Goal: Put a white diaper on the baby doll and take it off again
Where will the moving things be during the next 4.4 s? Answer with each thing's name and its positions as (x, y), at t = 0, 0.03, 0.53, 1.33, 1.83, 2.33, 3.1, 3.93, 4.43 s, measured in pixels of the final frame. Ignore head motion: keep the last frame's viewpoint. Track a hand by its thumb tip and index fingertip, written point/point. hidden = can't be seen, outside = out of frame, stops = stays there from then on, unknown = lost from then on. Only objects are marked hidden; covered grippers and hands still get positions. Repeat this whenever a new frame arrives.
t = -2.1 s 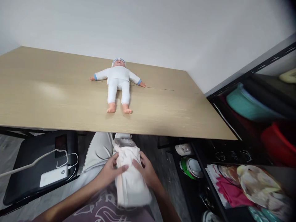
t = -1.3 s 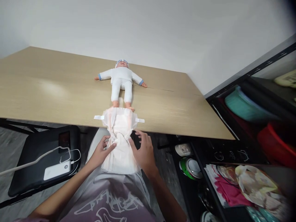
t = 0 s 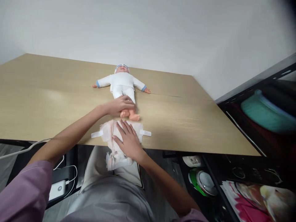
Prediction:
baby doll in white outfit: (123, 86) (123, 85) (127, 77) (122, 83) (121, 87) (120, 87) stops
white diaper: (120, 142) (120, 141) (121, 116) (120, 107) (120, 106) (120, 106) (124, 93) (123, 95) (125, 97)
left hand: (128, 113)/(135, 112) (129, 111)/(136, 109) (134, 84)/(138, 73) (134, 96)/(137, 87) (107, 111)/(115, 108) (105, 111)/(115, 111) (114, 85)/(112, 87) (116, 84)/(116, 86) (131, 85)/(130, 83)
right hand: (113, 136)/(116, 123) (113, 135)/(116, 122) (115, 103)/(117, 94) (128, 99)/(131, 91) (138, 109)/(131, 107) (137, 111)/(130, 110) (133, 87)/(133, 90) (134, 87)/(136, 89) (139, 99)/(142, 99)

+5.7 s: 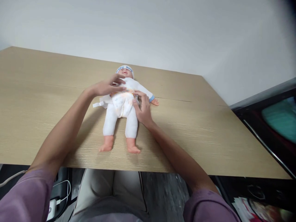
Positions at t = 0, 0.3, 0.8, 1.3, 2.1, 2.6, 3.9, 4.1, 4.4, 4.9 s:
white diaper: (123, 102) (123, 102) (120, 103) (116, 104) (119, 103) (116, 103) (121, 104) stops
left hand: (125, 92)/(126, 82) (113, 94)/(110, 96) (104, 95)/(101, 94) (101, 100)/(93, 103) (114, 87)/(109, 90) (104, 85)/(104, 90) (117, 114)/(112, 114) (117, 114)/(109, 110) (117, 114)/(109, 106) (116, 109)/(116, 109)
right hand: (135, 100)/(133, 94) (134, 101)/(132, 92) (131, 102)/(129, 92) (108, 92)/(107, 87) (114, 89)/(112, 81) (125, 94)/(118, 92) (122, 118)/(123, 116) (124, 115)/(128, 111) (126, 114)/(129, 114) (124, 113)/(127, 117)

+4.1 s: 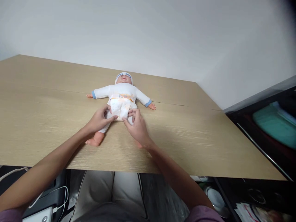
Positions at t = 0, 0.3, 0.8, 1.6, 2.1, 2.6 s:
baby doll in white outfit: (122, 100) (122, 100) (122, 100) (122, 100) (124, 101) outside
white diaper: (121, 107) (121, 108) (121, 109) (122, 108) (124, 109) outside
left hand: (117, 117)/(111, 113) (117, 117)/(110, 110) (117, 112)/(117, 112) (103, 107)/(99, 101) (108, 97)/(104, 94) outside/(98, 209)
right hand: (124, 118)/(128, 114) (126, 117)/(129, 118) (124, 116)/(127, 121) (140, 115)/(140, 111) (139, 98)/(139, 96) (164, 172)/(152, 158)

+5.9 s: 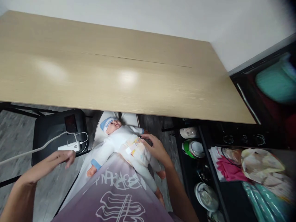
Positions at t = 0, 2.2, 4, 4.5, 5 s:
baby doll in white outfit: (129, 150) (130, 145) (128, 152) (127, 154) (126, 155)
white diaper: (136, 152) hidden hidden (134, 116) (134, 116)
left hand: (75, 149)/(67, 165) (153, 151)/(151, 143) (149, 169)/(151, 157) (149, 179)/(154, 166) (107, 149)/(106, 143)

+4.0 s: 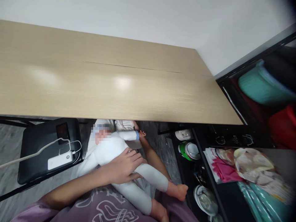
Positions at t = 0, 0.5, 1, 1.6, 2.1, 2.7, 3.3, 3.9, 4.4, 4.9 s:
baby doll in white outfit: (121, 162) (120, 165) (119, 165) (128, 187) (126, 129) (120, 91) (119, 61) (117, 59) stops
white diaper: hidden (123, 127) (123, 127) (123, 127) (123, 127) (123, 127) (123, 127) (123, 127) (123, 127) (124, 138)
left hand: (144, 178)/(145, 165) (144, 191)/(149, 176) (99, 159)/(99, 152) (91, 177)/(86, 157) (104, 118)/(101, 103) (102, 83)/(94, 80) (104, 55)/(95, 58) (98, 58)/(92, 62) (115, 149)/(115, 147) (128, 135)/(127, 139)

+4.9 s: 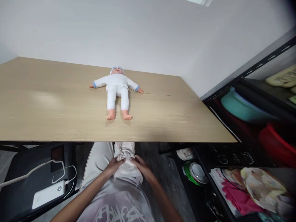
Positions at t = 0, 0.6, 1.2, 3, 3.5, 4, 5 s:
baby doll in white outfit: (117, 87) (117, 87) (117, 87) (121, 81) (118, 83) (117, 86) (117, 87)
white diaper: (126, 163) (123, 166) (120, 149) hidden (117, 105) stops
left hand: (129, 159)/(128, 162) (120, 167)/(119, 158) (116, 160)/(116, 154) (128, 85)/(132, 78) (127, 90)/(132, 84) (114, 105)/(118, 101) (111, 105)/(111, 104)
right hand: (130, 158)/(131, 160) (128, 160)/(131, 159) (112, 135)/(115, 121) unknown

